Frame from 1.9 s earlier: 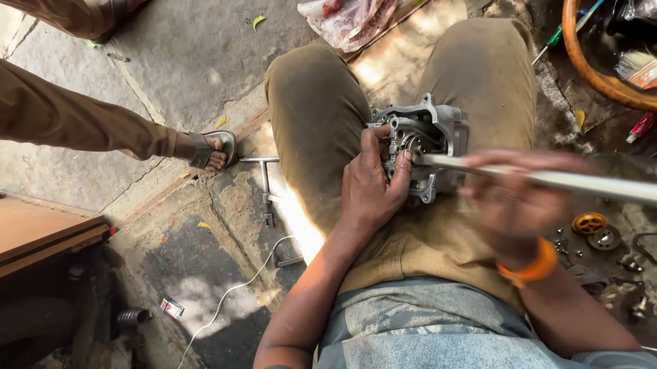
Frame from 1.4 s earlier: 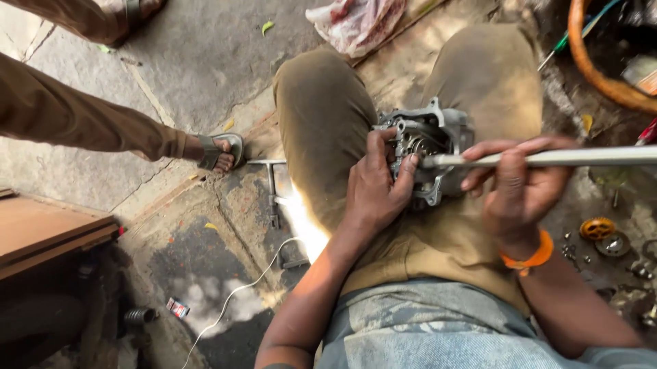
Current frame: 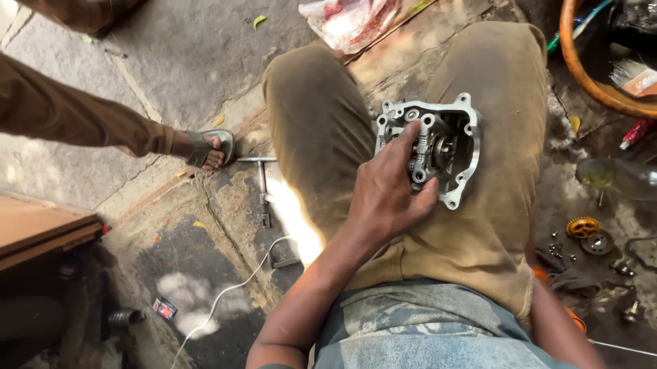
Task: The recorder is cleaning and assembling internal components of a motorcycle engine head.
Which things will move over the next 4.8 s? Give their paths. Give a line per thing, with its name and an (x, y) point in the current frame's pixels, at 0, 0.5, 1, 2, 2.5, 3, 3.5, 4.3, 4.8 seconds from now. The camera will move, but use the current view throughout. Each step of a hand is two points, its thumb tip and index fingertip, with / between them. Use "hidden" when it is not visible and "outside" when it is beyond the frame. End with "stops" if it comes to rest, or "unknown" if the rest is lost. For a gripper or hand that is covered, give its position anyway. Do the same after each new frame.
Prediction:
aluminium engine cylinder head: (430, 150) (460, 141) (436, 139) (434, 126) (438, 130) (436, 125) (436, 127) (439, 126) (431, 124)
left hand: (433, 182)/(414, 119) (445, 199)/(462, 143) (417, 192)/(390, 165) (389, 160)/(373, 122) (391, 160)/(376, 123) (390, 159)/(375, 121) (390, 160)/(374, 122) (392, 149)/(379, 111) (394, 147)/(389, 130)
right hand: (547, 197)/(530, 205) (574, 163)/(579, 159) (459, 179)/(474, 163) (465, 148)/(478, 129) (449, 162)/(475, 143) (459, 170)/(472, 171) (463, 145)/(475, 140) (489, 155)/(502, 134) (493, 154)/(511, 125)

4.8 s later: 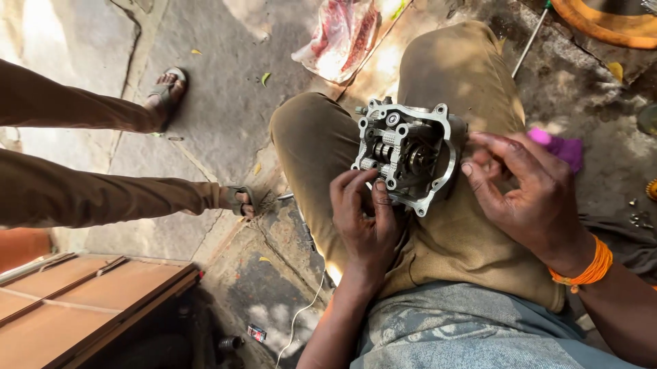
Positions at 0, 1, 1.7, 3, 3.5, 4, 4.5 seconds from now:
aluminium engine cylinder head: (406, 154) (409, 158) (432, 160) (405, 157) stops
purple rag: (560, 150) (560, 150) (560, 150) (473, 262) (448, 238) (465, 250) (446, 258)
left hand: (379, 183)/(369, 171) (400, 193)/(391, 165) (417, 195)/(411, 170) (465, 264)/(450, 215) (421, 221)/(425, 209) (422, 216)/(419, 209) (435, 212)/(407, 226)
right hand: (468, 168)/(473, 137) (449, 173)/(463, 131) (616, 195)/(621, 202) (487, 272)/(472, 252) (441, 231)/(436, 201) (441, 223)/(432, 204) (426, 235)/(419, 219)

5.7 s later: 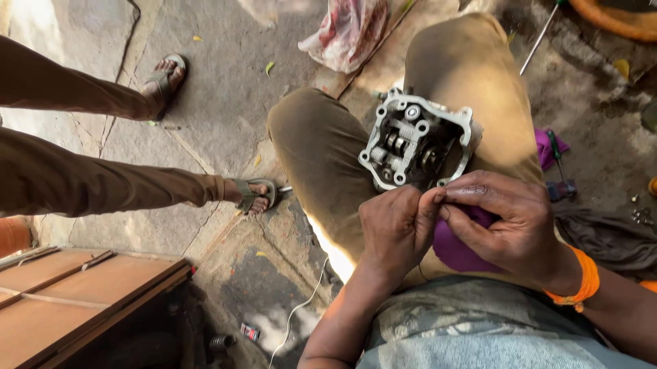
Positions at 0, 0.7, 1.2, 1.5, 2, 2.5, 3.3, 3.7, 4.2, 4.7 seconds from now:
purple rag: (464, 240) (470, 222) (466, 209) (467, 198) (468, 215) (466, 218) (478, 202) (483, 81) (535, 101) (459, 136)
left hand: (441, 192)/(420, 213) (407, 160)/(395, 134) (411, 162)/(397, 133) (413, 163)/(397, 134) (415, 160)/(395, 129) (412, 159)/(394, 132) (415, 158)/(401, 129) (407, 155)/(397, 126) (416, 154)/(404, 128) (413, 153)/(401, 126)
right hand: (446, 208)/(444, 194) (430, 160)/(422, 145) (424, 160)/(425, 143) (424, 146)/(431, 135) (432, 158)/(426, 143) (421, 154)/(426, 147) (432, 149)/(433, 138) (464, 140)/(449, 137) (425, 144)/(434, 136) (428, 139)/(452, 116)

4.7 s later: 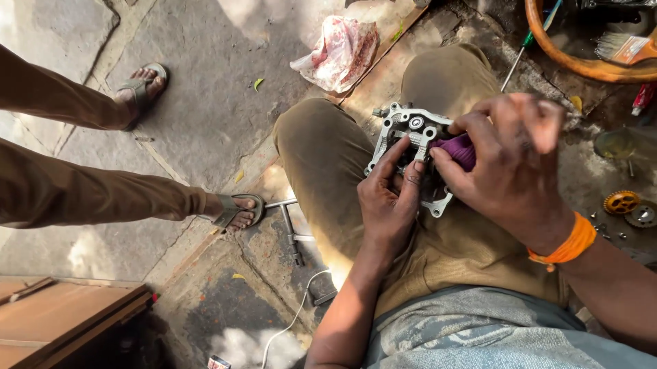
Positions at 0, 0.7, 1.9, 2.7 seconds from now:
aluminium engine cylinder head: (419, 157) (415, 160) (412, 180) (412, 180)
purple rag: (458, 152) (435, 110) (404, 263) (475, 248)
left hand: (419, 165)/(406, 139) (406, 163)/(397, 140) (425, 289)/(363, 187) (449, 262)/(446, 226)
right hand: (439, 148)/(463, 128) (469, 162)/(447, 158) (422, 299)/(401, 232) (477, 234)/(463, 220)

